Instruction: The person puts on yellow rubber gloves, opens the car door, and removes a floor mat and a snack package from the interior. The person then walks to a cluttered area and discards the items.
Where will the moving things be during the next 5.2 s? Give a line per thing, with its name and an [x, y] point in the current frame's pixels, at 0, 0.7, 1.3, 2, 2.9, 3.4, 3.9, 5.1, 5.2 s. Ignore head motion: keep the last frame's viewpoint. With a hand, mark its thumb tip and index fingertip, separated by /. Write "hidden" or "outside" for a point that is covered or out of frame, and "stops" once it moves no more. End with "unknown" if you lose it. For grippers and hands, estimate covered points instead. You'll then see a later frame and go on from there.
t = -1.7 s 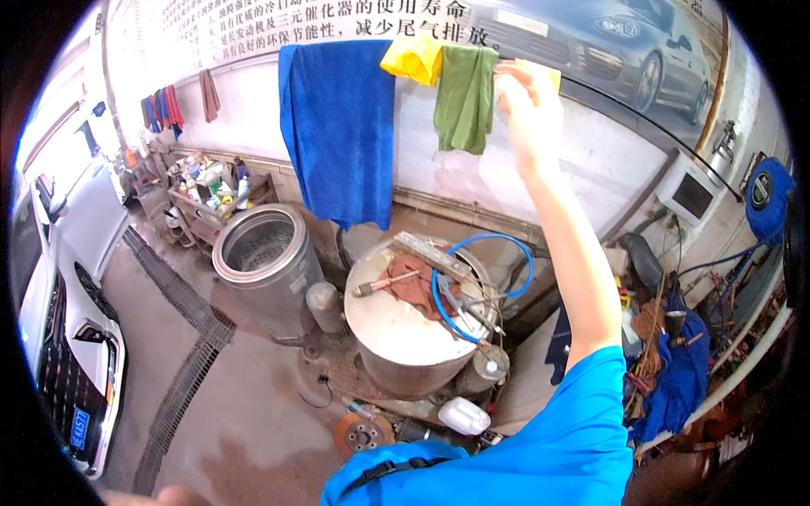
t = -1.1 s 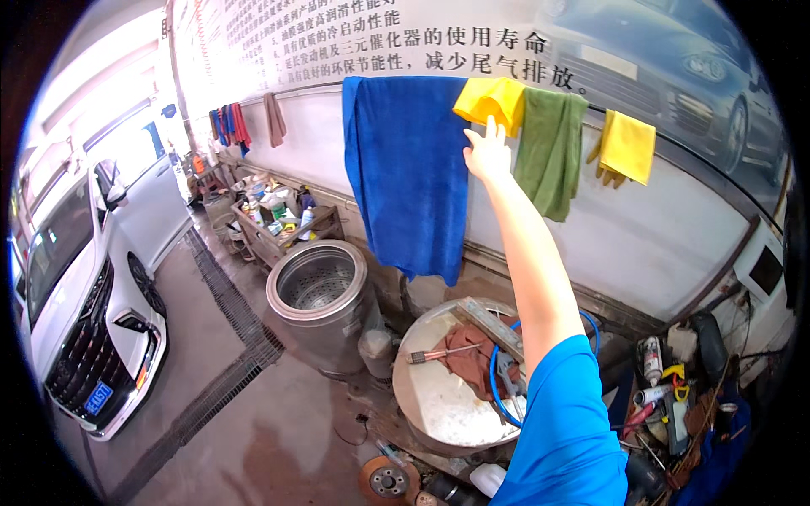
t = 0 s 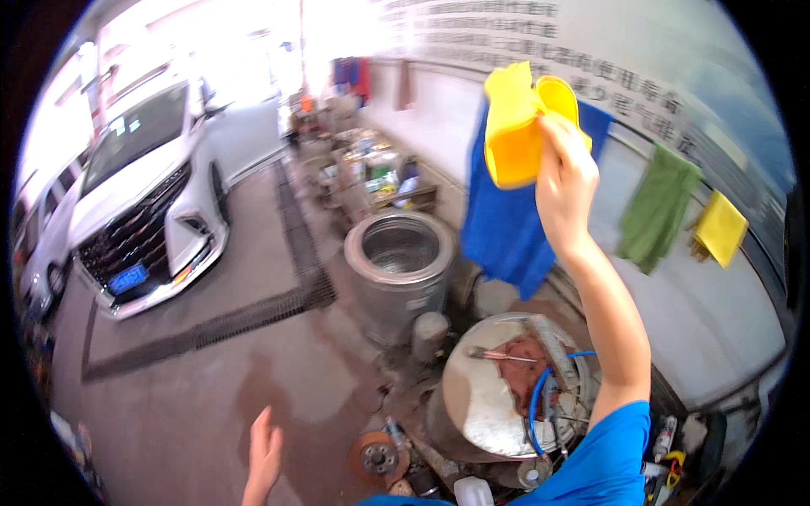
yellow rubber glove: [557, 111] [174, 469] [106, 473] [63, 410] hidden hidden [37, 312] [53, 247] [56, 243]
yellow rubber glove: [513, 126] [174, 495] [105, 480] hidden hidden hidden [36, 310] [52, 245] [56, 242]
left hand: [278, 435]/[267, 410] [192, 499]/[177, 474] [127, 486]/[127, 480] unknown
right hand: [545, 140]/[540, 115] [203, 486]/[187, 479] [126, 473]/[113, 465] [74, 417]/[71, 417] unknown

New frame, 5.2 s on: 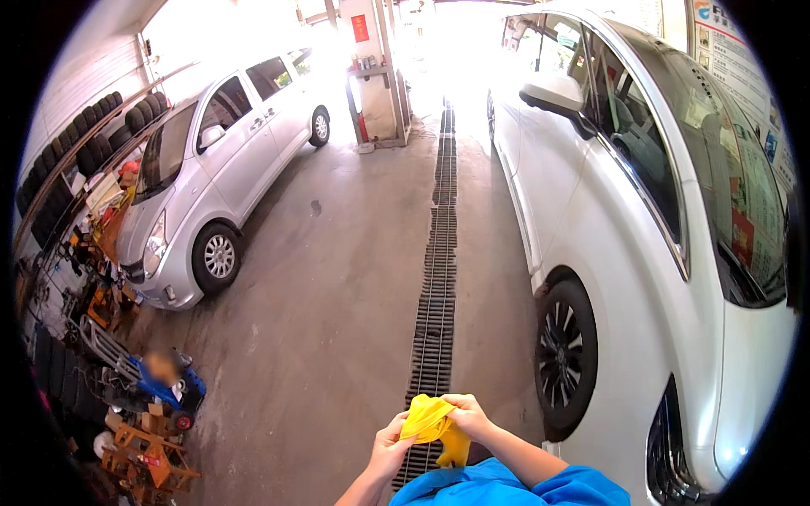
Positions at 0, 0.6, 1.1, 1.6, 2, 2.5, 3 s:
yellow rubber glove: [454, 445] [404, 276] [367, 215] [381, 171] [356, 151] [335, 117] [338, 106]
yellow rubber glove: [427, 419] [381, 262] [332, 175] [288, 185] [300, 193] [318, 132] [327, 125]
left hand: [418, 436]/[422, 418] [366, 248]/[383, 249] [322, 172]/[327, 180] [286, 182]/[288, 189] [303, 188]/[303, 189] [325, 125]/[323, 128] [330, 120]/[333, 122]
right hand: [439, 408]/[429, 408] [368, 264]/[365, 270] [354, 205]/[356, 215] [366, 165]/[372, 169] [348, 145]/[351, 148] [331, 116]/[335, 119] [327, 109]/[330, 108]

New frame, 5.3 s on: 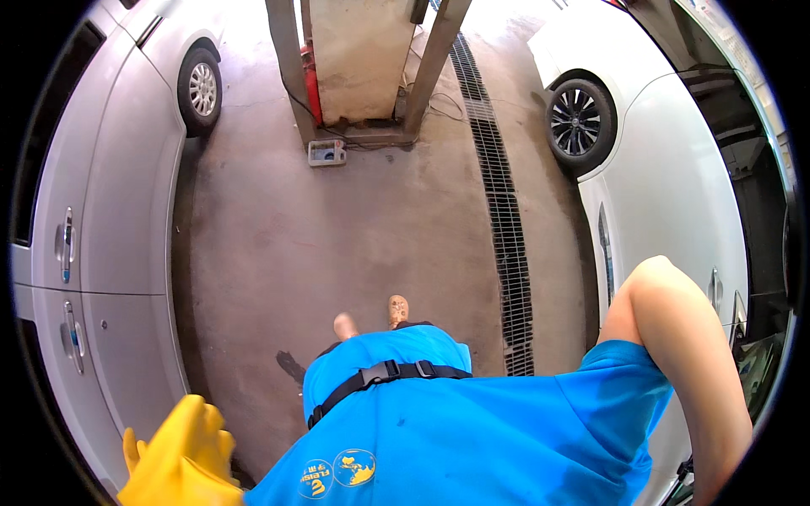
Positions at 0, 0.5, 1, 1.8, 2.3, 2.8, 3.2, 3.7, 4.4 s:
yellow rubber glove: [190, 449] [194, 434] [190, 344] [329, 246] [331, 236] [340, 255] [338, 273] [361, 290] [419, 255]
yellow rubber glove: [158, 481] [149, 453] [159, 456] [307, 320] [348, 317] [331, 323] [343, 333] [356, 355] [292, 324]
left hand: outside outside [122, 454]/[131, 438] [321, 264]/[317, 244] [311, 254]/[320, 239] [312, 258]/[328, 249] [303, 274]/[321, 264] [333, 290]/[356, 285] [286, 276]/[291, 272]

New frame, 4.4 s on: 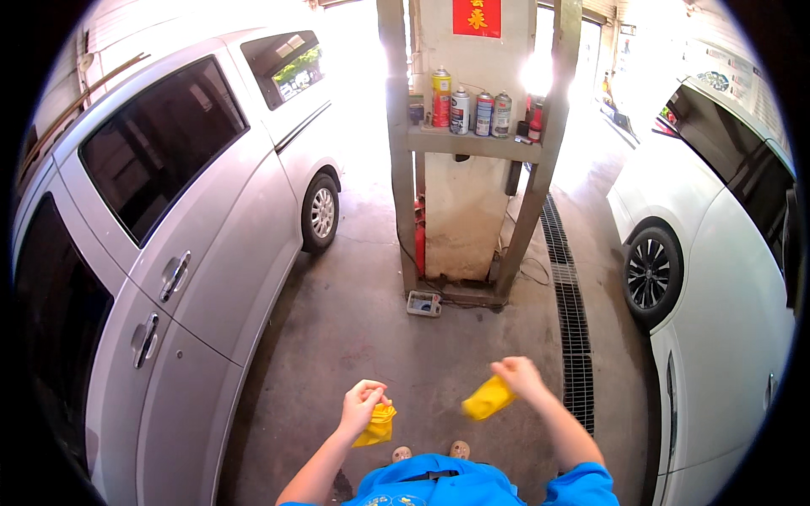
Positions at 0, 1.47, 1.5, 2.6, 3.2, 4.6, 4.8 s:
yellow rubber glove: [489, 397] [577, 363] [537, 370] [524, 413] [459, 386] [469, 380] [481, 377]
yellow rubber glove: [375, 425] [396, 436] [398, 436] [377, 443] [381, 441] [412, 438] [413, 437]
left hand: [383, 390]/[386, 389] [404, 399]/[408, 399] [404, 401]/[408, 401] [383, 407]/[385, 408] [386, 405]/[389, 404] [476, 441]/[470, 439] [481, 448]/[477, 446]
right hand: [494, 366]/[503, 371] [605, 378]/[607, 379] [572, 391]/[573, 394] [522, 375]/[523, 376] [486, 369]/[486, 373] [444, 325]/[445, 308] [458, 318]/[461, 297]

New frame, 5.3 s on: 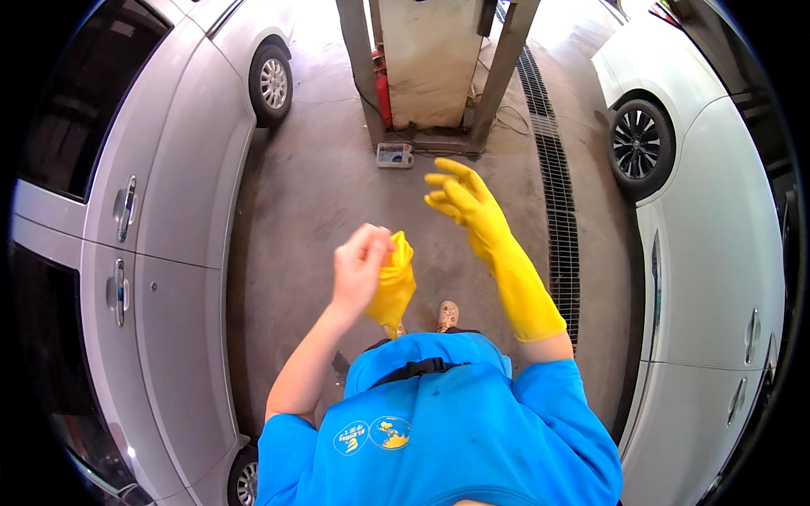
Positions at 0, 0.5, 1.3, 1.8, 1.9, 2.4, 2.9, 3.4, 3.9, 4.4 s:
yellow rubber glove: [392, 283] [383, 268] [425, 262] [424, 261] [428, 259] [464, 264] [411, 225] [304, 185] [279, 135] [266, 68]
left hand: [386, 236]/[390, 250] [378, 239]/[374, 257] [399, 266]/[408, 265] [418, 266]/[411, 266] [423, 264]/[415, 261] [455, 267]/[449, 263] [391, 237]/[387, 235] [287, 177]/[284, 173] [273, 129]/[270, 127] [272, 53]/[277, 51]
right hand: [447, 185]/[441, 166] [409, 246]/[402, 270] [431, 254]/[428, 249] [449, 243]/[435, 251] [451, 247]/[436, 252] [464, 265]/[457, 254] [435, 225]/[433, 206] [323, 183]/[325, 180] [286, 134]/[294, 134] [265, 91]/[266, 88]

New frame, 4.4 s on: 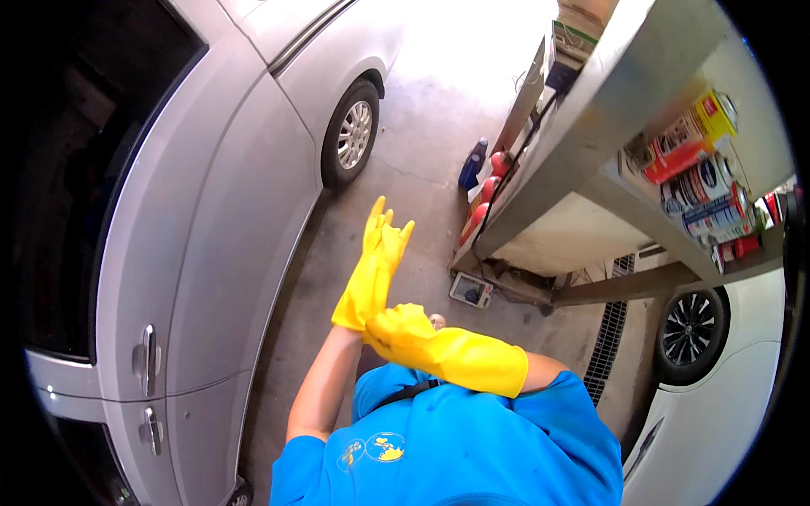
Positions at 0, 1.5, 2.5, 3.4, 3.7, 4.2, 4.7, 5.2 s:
black and silver car key fob: hidden hidden hidden hidden outside [522, 147] [470, 404] [547, 484]
translucent plastic box lid: hidden [569, 4] [586, 19] [584, 8] outside hidden hidden hidden
left hand: [386, 234]/[391, 212] [482, 35]/[495, 33] [570, 23]/[582, 25] [570, 22]/[582, 24] [525, 1]/outside [474, 118]/[473, 131] [465, 408]/[484, 420] [540, 490]/[558, 485]
right hand: [369, 336]/[370, 326] [448, 123]/[455, 123] [495, 125]/[501, 128] [478, 123]/[484, 127] [467, 130]/[476, 135] [445, 223]/[452, 230] [395, 391]/[400, 394] [479, 480]/[480, 478]

